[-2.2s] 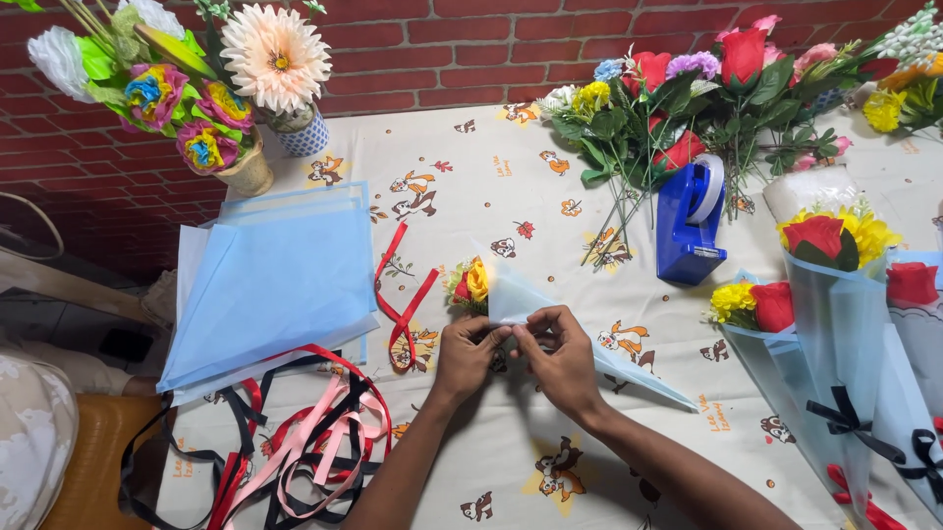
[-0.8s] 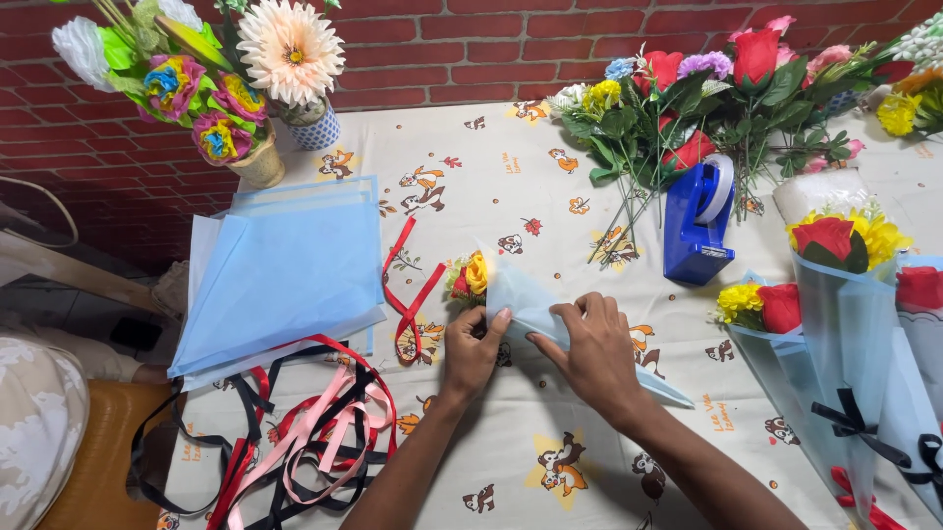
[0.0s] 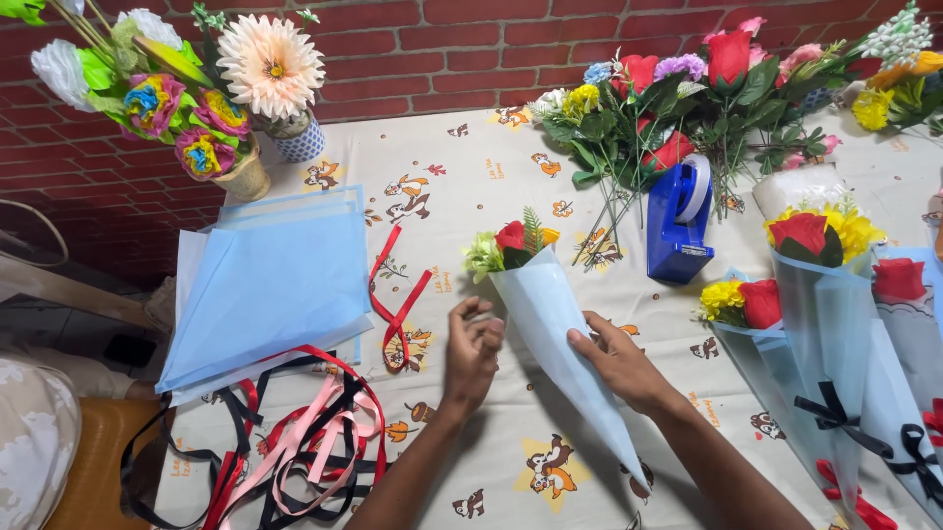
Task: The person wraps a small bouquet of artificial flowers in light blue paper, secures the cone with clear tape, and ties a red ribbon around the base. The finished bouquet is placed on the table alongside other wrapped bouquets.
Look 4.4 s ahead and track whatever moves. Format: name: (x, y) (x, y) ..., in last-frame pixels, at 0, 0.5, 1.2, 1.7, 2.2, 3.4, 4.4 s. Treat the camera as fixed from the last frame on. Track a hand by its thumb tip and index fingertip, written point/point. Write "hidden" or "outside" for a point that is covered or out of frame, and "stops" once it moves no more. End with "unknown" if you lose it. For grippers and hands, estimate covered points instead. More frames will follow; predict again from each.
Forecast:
small bouquet in light blue paper cone: (548, 321) (520, 302) (507, 285) (498, 259) (505, 253) (506, 258) (504, 261)
red ribbon: (395, 317) (395, 317) (395, 317) (389, 292) (456, 332) (548, 352) (586, 307)
left hand: (500, 318)/(476, 300) (513, 273)/(493, 249) (429, 232)/(407, 226) (415, 319)/(413, 311) (517, 337)/(516, 333) (534, 361)/(529, 360) (548, 328)/(520, 322)
right hand: (571, 331)/(563, 318) (553, 403)/(565, 418) (555, 405)/(555, 417) (540, 370)/(562, 349) (546, 349)/(570, 325) (568, 337)/(560, 339) (579, 306)/(572, 300)

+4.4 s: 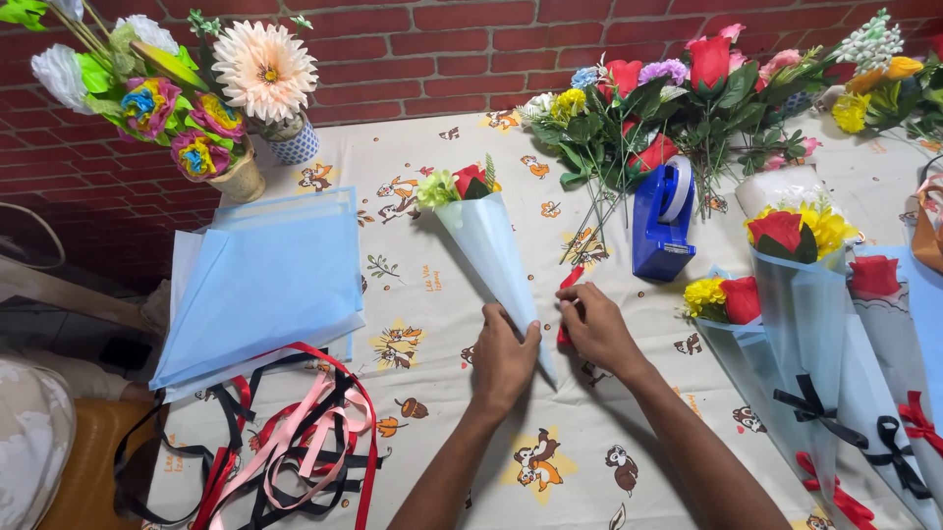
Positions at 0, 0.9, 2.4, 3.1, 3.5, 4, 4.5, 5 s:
small bouquet in light blue paper cone: (491, 258) (478, 268) (469, 250) stops
red ribbon: (566, 299) (535, 346) (499, 291) (500, 292) (505, 281) (515, 287) (503, 292) (494, 297)
left hand: (534, 323)/(507, 317) (473, 318)/(482, 328) (497, 288)/(490, 264) (510, 290)/(502, 292) (520, 288)/(498, 263) (528, 298)/(519, 288) (516, 301)/(511, 294) (511, 297)/(504, 291)
right hand: (565, 301)/(559, 296) (492, 339)/(482, 310) (536, 279)/(537, 297) (510, 306)/(500, 312) (515, 307)/(513, 278) (524, 284)/(518, 288) (510, 316)/(505, 314) (514, 329)/(514, 309)

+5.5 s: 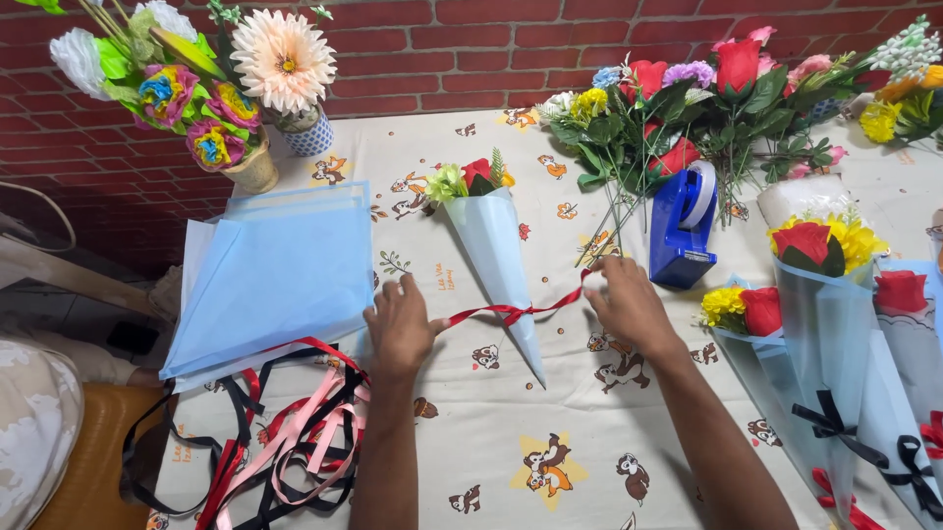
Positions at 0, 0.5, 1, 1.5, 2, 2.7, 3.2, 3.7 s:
left hand: (445, 321)/(406, 278) (494, 318)/(486, 315) (516, 301)/(503, 314) (521, 317)/(520, 314) (523, 307)/(523, 296) (521, 302)/(512, 302) (525, 313)/(523, 306) (524, 303)/(517, 304)
right hand: (590, 294)/(594, 270) (555, 316)/(546, 310) (551, 312)/(561, 319) (536, 303)/(530, 302) (528, 306)/(517, 293) (520, 317)/(518, 296) (531, 298)/(532, 300) (526, 305)/(526, 316)

